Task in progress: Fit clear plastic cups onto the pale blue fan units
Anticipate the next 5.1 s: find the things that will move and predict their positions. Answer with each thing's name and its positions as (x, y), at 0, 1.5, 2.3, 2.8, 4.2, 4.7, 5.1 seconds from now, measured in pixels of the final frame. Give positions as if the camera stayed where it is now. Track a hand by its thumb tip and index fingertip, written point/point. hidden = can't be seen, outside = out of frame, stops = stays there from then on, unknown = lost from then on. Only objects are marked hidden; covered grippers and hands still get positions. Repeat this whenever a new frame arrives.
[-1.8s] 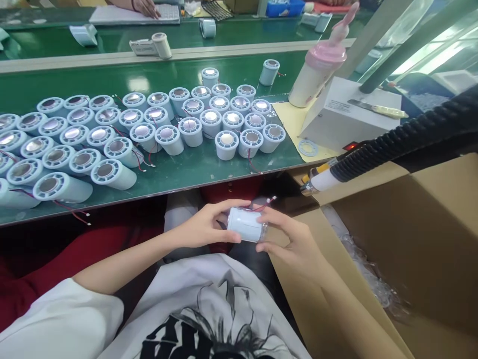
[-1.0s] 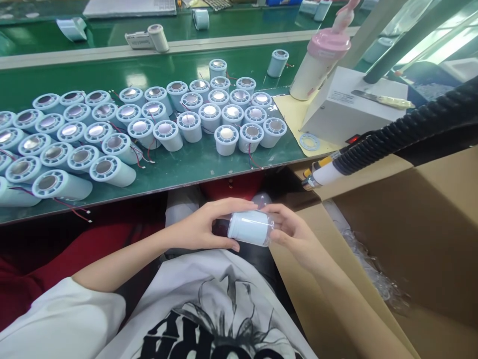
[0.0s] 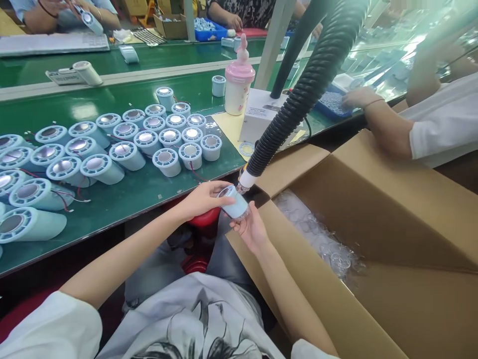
pale blue fan unit: (234, 202) (211, 245) (199, 258) (201, 255) hidden (125, 98) (125, 98)
clear plastic cup: (239, 207) (226, 245) (219, 256) (221, 252) hidden hidden hidden
pale blue fan unit: (167, 162) (167, 162) (167, 162) (167, 162) (167, 162) (167, 162) (158, 175)
left hand: (237, 202)/(237, 187) (206, 267)/(224, 223) (194, 282)/(214, 233) (195, 280)/(211, 236) unknown
right hand: (248, 197)/(230, 203) (231, 262)/(231, 232) (224, 235)/(224, 244) (226, 226)/(214, 270) (304, 208)/(304, 211) unknown

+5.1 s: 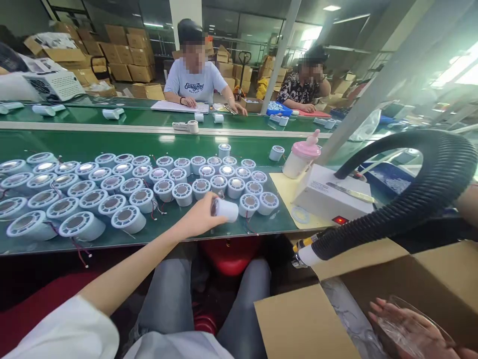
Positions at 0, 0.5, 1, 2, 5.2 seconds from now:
pale blue fan unit: (226, 209) (226, 294) (236, 286) (244, 297) hidden
clear plastic cup: hidden (253, 288) (261, 300) (254, 302) hidden
pale blue fan unit: (128, 219) (128, 219) (128, 219) (128, 219) (152, 258)
left hand: (231, 219)/(223, 204) (231, 239)/(239, 289) (247, 306)/(248, 276) (238, 326)/(256, 276) (145, 247)/(155, 240)

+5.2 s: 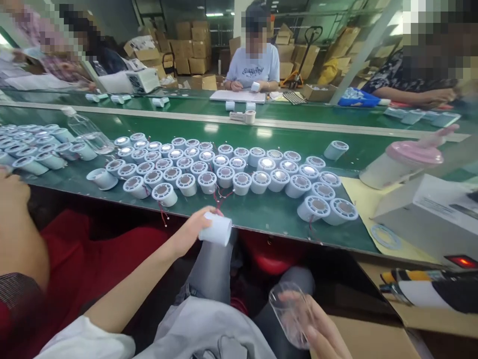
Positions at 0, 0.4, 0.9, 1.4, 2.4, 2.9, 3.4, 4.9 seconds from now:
pale blue fan unit: (215, 229) (263, 288) (278, 275) (287, 280) (290, 296) (289, 298) (289, 299) (350, 306)
clear plastic cup: (291, 312) (288, 265) (294, 291) (293, 286) (299, 303) (300, 306) (301, 308) (354, 318)
left hand: (215, 219)/(219, 215) (276, 279)/(274, 285) (281, 299)/(287, 264) (278, 299)/(289, 263) (271, 321)/(298, 274) (272, 323)/(299, 277) (268, 322)/(301, 282) (333, 323)/(360, 293)
right hand: (299, 319)/(283, 296) (293, 284)/(275, 265) (289, 286)/(296, 299) (301, 287)/(301, 291) (307, 311)/(300, 285) (311, 287)/(299, 295) (308, 275)/(280, 306) (367, 298)/(319, 295)

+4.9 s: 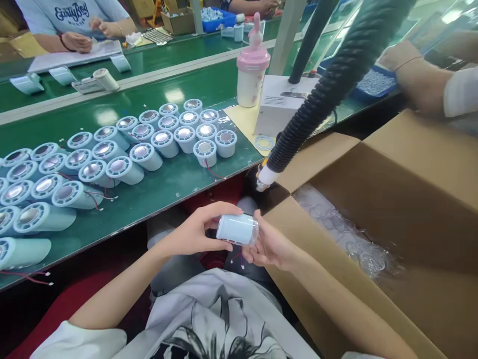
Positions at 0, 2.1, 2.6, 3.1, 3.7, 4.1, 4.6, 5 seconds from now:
pale blue fan unit: (236, 229) hidden (118, 109) stops
pale blue fan unit: (98, 174) hidden outside (89, 260) (191, 241) (202, 246) (204, 245) (206, 252)
clear plastic cup: hidden hidden hidden hidden (218, 239) (213, 245) (213, 245) (213, 252)

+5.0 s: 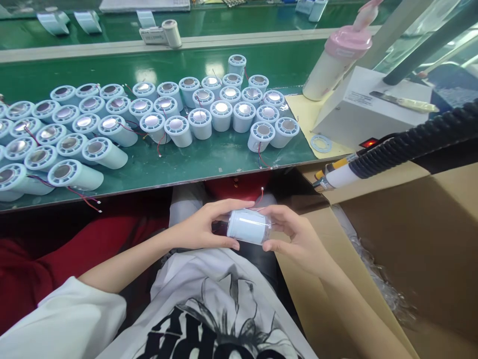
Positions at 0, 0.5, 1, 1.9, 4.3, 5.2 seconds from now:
pale blue fan unit: (247, 226) (247, 228) (248, 229) (250, 226) (231, 62) (231, 62)
pale blue fan unit: (178, 131) (178, 131) (178, 131) (178, 131) (199, 178) (242, 216)
clear plastic cup: hidden hidden hidden hidden (285, 229) (270, 224)
left hand: (240, 250)/(255, 204) (236, 251)/(254, 206) (235, 249)/(255, 208) (242, 251)/(256, 204) (205, 164)/(198, 169) (256, 233)/(256, 206)
right hand: (260, 244)/(261, 214) (263, 229)/(259, 215) (266, 210)/(255, 221) (259, 245)/(259, 211) (285, 239)/(272, 214) (261, 227)/(264, 233)

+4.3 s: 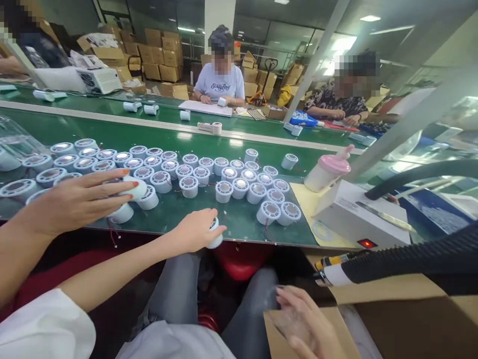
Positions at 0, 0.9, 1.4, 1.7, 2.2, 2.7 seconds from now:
pale blue fan unit: (214, 233) (262, 291) (271, 296) (270, 299) (274, 310) (275, 316)
clear plastic cup: (293, 321) (276, 308) (274, 302) (273, 306) (278, 318) (280, 325)
left hand: (226, 226)/(218, 227) (262, 315)/(264, 282) (261, 323)/(274, 281) (260, 315)/(270, 277) (250, 342)/(275, 286) (250, 345)/(280, 293)
right hand: (292, 335)/(280, 296) (267, 309)/(270, 319) (289, 293)/(285, 313) (273, 329)/(272, 295) (281, 342)/(281, 301) (287, 325)/(280, 304)

